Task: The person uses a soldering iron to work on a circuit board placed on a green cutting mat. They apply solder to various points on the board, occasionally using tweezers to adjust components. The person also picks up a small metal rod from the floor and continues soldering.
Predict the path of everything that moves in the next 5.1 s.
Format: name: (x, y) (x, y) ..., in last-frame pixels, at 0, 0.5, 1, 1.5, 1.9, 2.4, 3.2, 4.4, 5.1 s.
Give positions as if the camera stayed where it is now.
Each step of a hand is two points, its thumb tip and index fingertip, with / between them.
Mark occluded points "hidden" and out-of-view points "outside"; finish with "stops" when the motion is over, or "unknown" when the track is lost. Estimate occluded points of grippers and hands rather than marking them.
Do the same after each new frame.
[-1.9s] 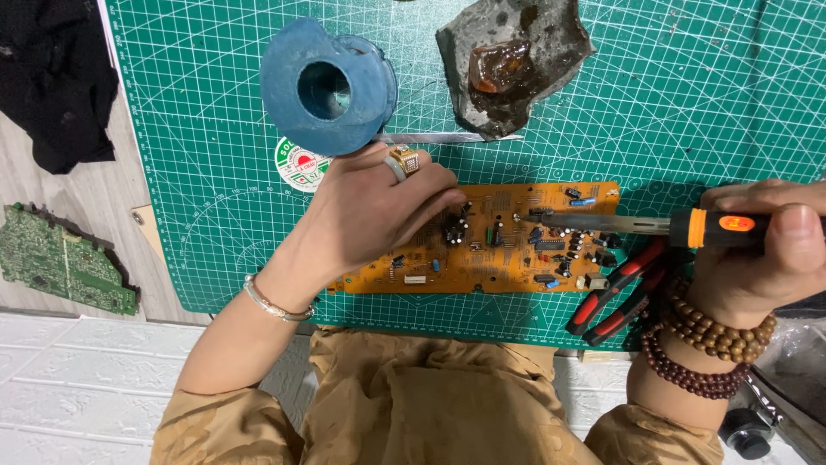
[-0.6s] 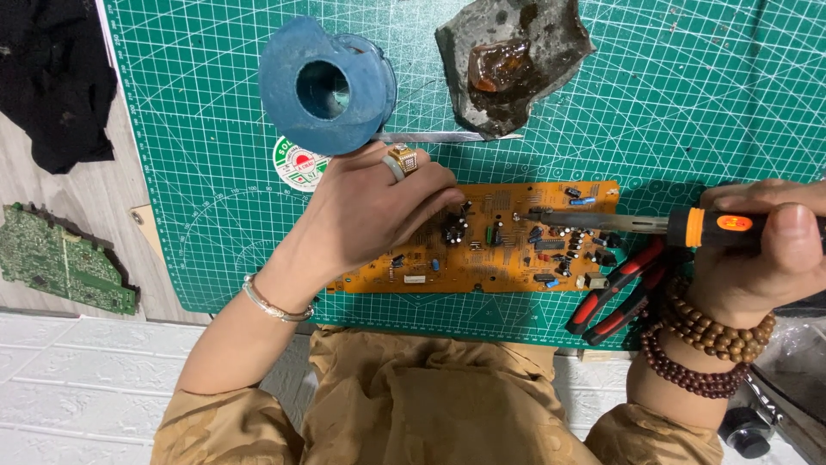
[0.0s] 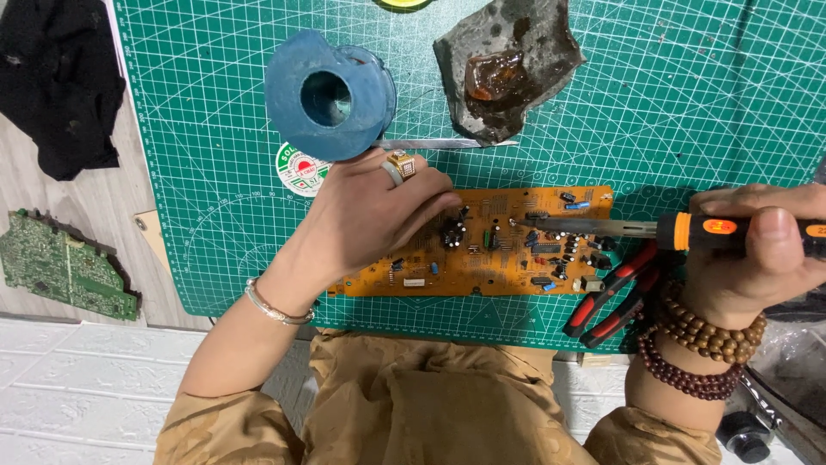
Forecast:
orange circuit board: (469, 242) (469, 242) (469, 242) (468, 242) (469, 242) (469, 243) (469, 241) (491, 245) (507, 247)
left hand: (457, 195)/(432, 197) (455, 196)/(433, 197) (454, 195)/(436, 194) (454, 193)/(434, 195) (454, 195)/(434, 195) (453, 195)/(433, 196) (453, 200)/(432, 196) (458, 189)/(441, 182) (468, 194)/(453, 187)
right hand: (770, 209)/(717, 213) (768, 208)/(715, 213) (765, 205)/(716, 215) (770, 210)/(716, 217) (766, 209)/(717, 209) (768, 211)/(716, 210) (767, 208)/(721, 208) (743, 200)/(703, 204) (732, 203)/(691, 205)

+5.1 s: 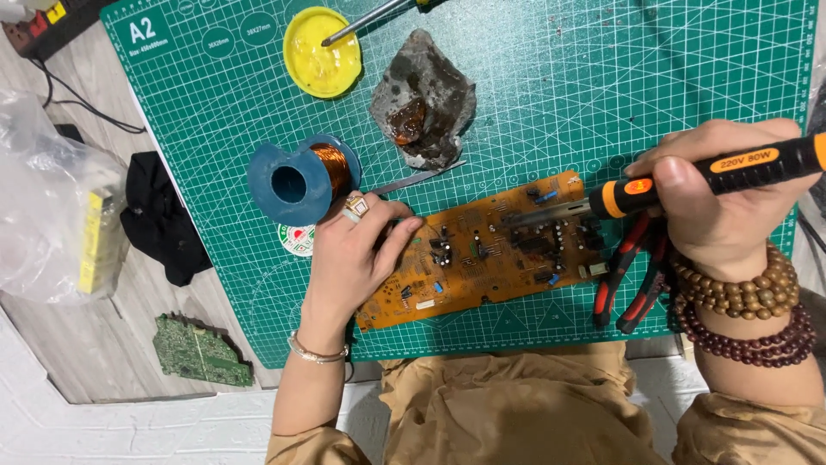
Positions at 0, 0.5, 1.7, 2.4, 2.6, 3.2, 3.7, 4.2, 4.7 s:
black and orange soldering iron: (635, 194) (636, 196) (640, 197) (649, 200) (654, 202) (651, 201) (647, 203) (649, 204) (655, 203)
orange circuit board: (470, 254) (474, 254) (471, 254) (466, 256) (463, 258) (454, 262) (450, 264) (444, 265) (443, 265)
left hand: (418, 219)/(408, 216) (419, 219)/(411, 217) (420, 221)/(410, 217) (415, 221)/(404, 220) (416, 222)/(402, 222) (413, 225)/(401, 225) (409, 227)/(398, 227) (407, 227)/(392, 231) (406, 227)/(391, 231)
right hand: (659, 154)/(640, 165) (664, 156)/(640, 163) (670, 158)/(646, 171) (683, 159)/(661, 171) (684, 160)/(662, 170) (693, 160)/(672, 169) (693, 161)/(673, 171) (696, 162)/(674, 173) (707, 161)/(681, 176)

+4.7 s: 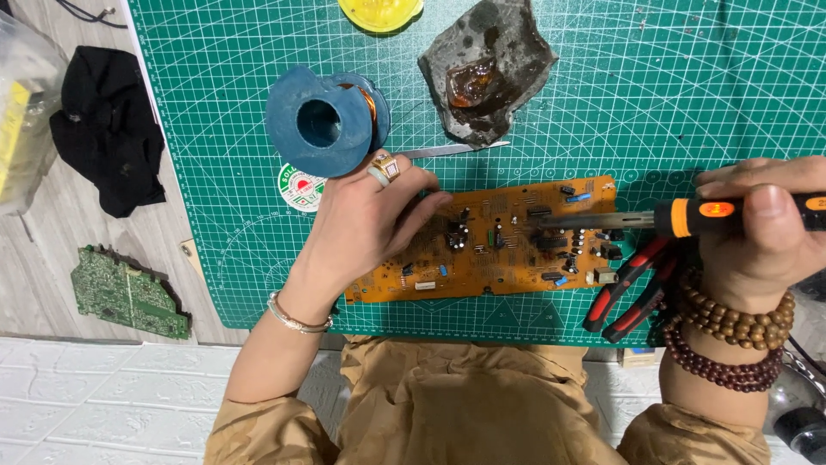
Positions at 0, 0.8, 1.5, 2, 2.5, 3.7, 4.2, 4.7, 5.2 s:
black and orange soldering iron: (689, 217) (708, 220) (692, 216) stops
right hand: (762, 185)/(718, 196) outside/(782, 195) (818, 188)/(762, 192) (812, 184)/(758, 193) (812, 186)/(760, 192) (820, 187)/(764, 191) (820, 186)/(759, 193) (816, 187)/(757, 192) (825, 185)/(762, 190)

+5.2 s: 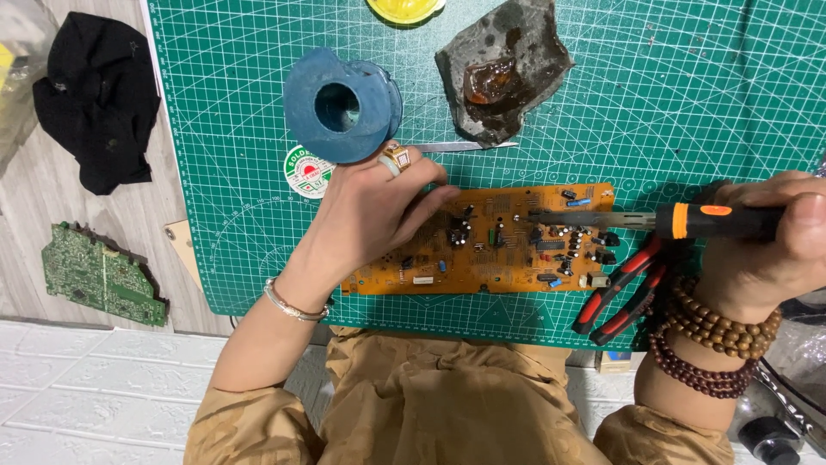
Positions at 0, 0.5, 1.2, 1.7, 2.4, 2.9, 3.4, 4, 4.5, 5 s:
black and orange soldering iron: (687, 221) (684, 222) (685, 222) (686, 222) (684, 222) (757, 215) (812, 157) (823, 159) outside outside
orange circuit board: (476, 240) (477, 239) (478, 239) (477, 239) (477, 239) (487, 250) (478, 219) (474, 237) stops
left hand: (453, 185)/(426, 191) (453, 186)/(427, 190) (453, 187)/(426, 190) (452, 186)/(425, 191) (450, 186)/(427, 191) (443, 167)/(449, 152) (473, 277)/(484, 177) (474, 287)/(477, 200) stops
right hand: (811, 200)/(751, 203) (807, 201)/(753, 202) (809, 203)/(749, 205) (811, 205)/(746, 207) (808, 206)/(747, 205) outside/(819, 180) outside outside outside outside

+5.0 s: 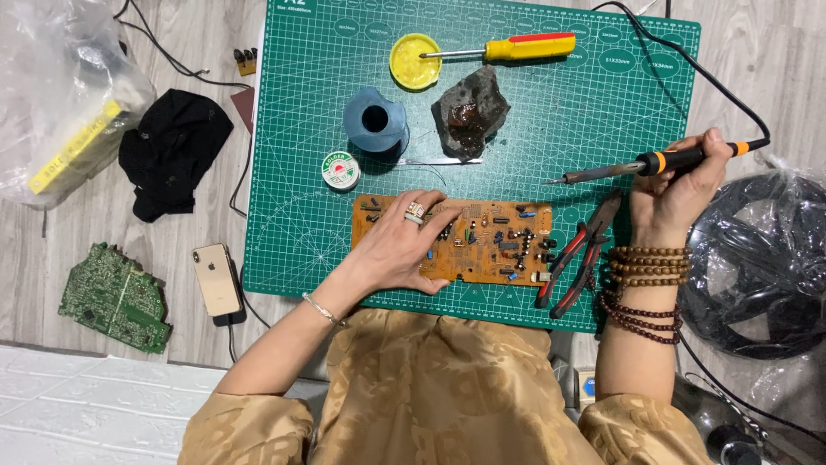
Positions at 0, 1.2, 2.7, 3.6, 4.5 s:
black and orange soldering iron: (661, 161) (615, 108) (574, 78) stops
orange circuit board: (450, 240) (452, 241) (452, 238) (471, 230) (475, 217)
left hand: (448, 287)/(453, 210) (445, 291)/(459, 206) (445, 289)/(459, 199) (372, 197)/(355, 144) (357, 176)/(367, 154)
right hand: (714, 132)/(686, 151) (673, 84)/(638, 113) (627, 174)/(588, 180) (600, 207)/(576, 172) (596, 197)/(589, 163)

